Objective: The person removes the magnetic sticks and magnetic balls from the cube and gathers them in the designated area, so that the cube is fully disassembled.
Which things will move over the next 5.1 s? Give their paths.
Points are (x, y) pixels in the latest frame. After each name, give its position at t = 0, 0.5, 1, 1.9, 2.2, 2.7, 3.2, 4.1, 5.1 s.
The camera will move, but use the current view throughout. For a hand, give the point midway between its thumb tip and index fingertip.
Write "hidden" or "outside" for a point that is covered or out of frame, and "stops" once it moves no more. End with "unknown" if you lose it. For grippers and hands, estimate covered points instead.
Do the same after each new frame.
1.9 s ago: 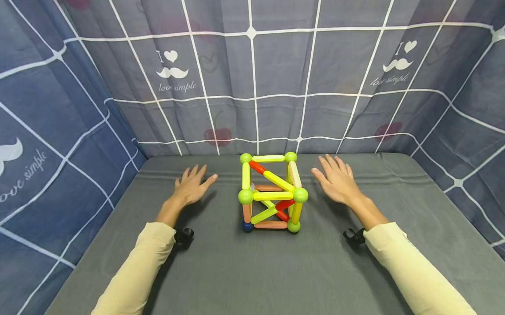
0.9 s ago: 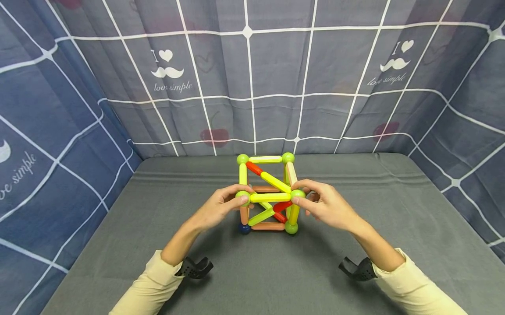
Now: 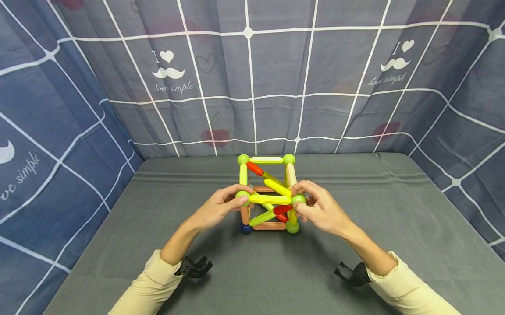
green magnetic ball: (299, 202) (300, 203) (303, 201) (340, 207) (342, 214) (342, 220) (349, 227) (354, 235) (328, 186)
long yellow magnetic stick: (278, 187) (278, 189) (281, 184) (321, 188) (326, 199) (328, 209) (333, 212) (333, 218) (333, 218)
short red magnetic stick: (282, 209) (283, 210) (286, 206) (322, 206) (328, 216) (332, 226) (332, 230) (334, 236) (335, 237)
right hand: (292, 203) (294, 204) (300, 198) (334, 205) (335, 214) (335, 221) (341, 231) (341, 243) (326, 186)

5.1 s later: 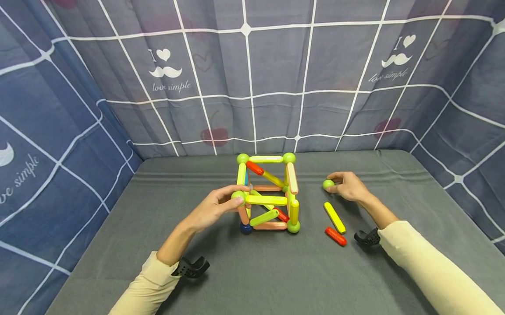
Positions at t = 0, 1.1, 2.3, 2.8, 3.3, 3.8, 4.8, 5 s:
long yellow magnetic stick: (335, 217) (335, 218) (344, 258) (343, 253) stops
short red magnetic stick: (335, 236) (335, 236) (330, 231) (332, 225) (331, 225) (332, 214) (336, 213) (336, 213)
right hand: (327, 184) (329, 210) (336, 250) (335, 244) (333, 224) (332, 217) (331, 208) (332, 201)

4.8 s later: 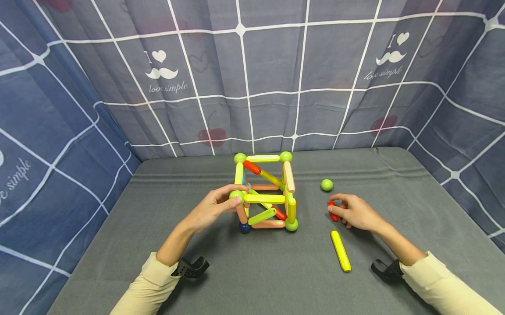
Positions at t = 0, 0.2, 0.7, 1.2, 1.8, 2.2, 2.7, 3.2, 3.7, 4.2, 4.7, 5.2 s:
long peach magnetic stick: (290, 177) (290, 177) (290, 177) (290, 178) (300, 180) (317, 196) (354, 238) (350, 247) (348, 249) stops
right hand: (328, 206) (329, 199) (293, 172) (285, 170) (294, 172) (311, 188) (345, 228) (340, 237) (339, 238) (338, 228) (297, 214) (286, 215)

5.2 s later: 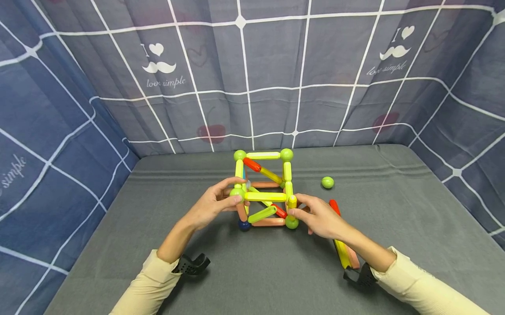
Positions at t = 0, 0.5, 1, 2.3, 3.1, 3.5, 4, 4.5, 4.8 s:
long yellow magnetic stick: (292, 207) (296, 207) (301, 209) (358, 239) (358, 247) stops
right hand: (287, 213) (291, 211) (296, 213) (348, 229) (349, 235) (350, 228) (295, 204) (270, 199) (271, 198)

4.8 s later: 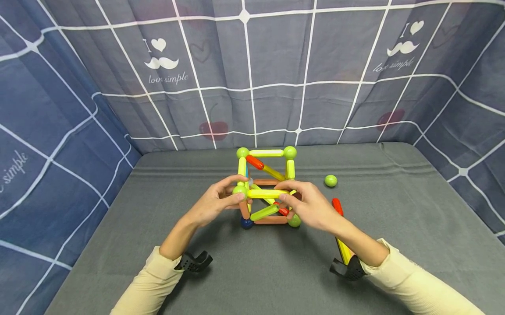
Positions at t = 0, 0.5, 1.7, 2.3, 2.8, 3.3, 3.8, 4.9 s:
long yellow magnetic stick: (268, 193) (271, 193) (304, 193) (342, 212) (362, 229) (369, 240) (367, 244) (368, 246)
right hand: (274, 196) (277, 193) (311, 185) (339, 195) (355, 213) (359, 228) (362, 230) (300, 215)

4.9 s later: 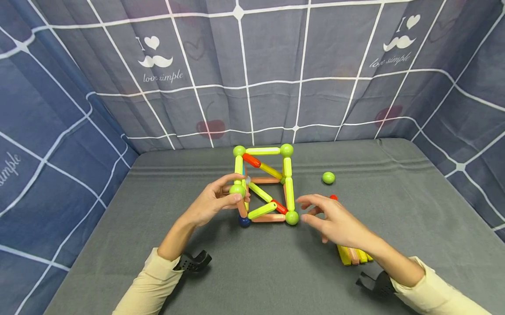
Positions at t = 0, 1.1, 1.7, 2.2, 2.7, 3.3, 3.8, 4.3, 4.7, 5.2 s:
long lime green magnetic stick: (262, 210) (271, 206) (294, 205) (317, 213) (350, 218) (374, 235) (372, 238) (371, 239) (371, 239) hidden
right hand: (297, 213) (276, 204) (300, 200) (324, 203) (352, 204) (367, 220) (364, 223) (362, 213) (312, 188) (246, 160)

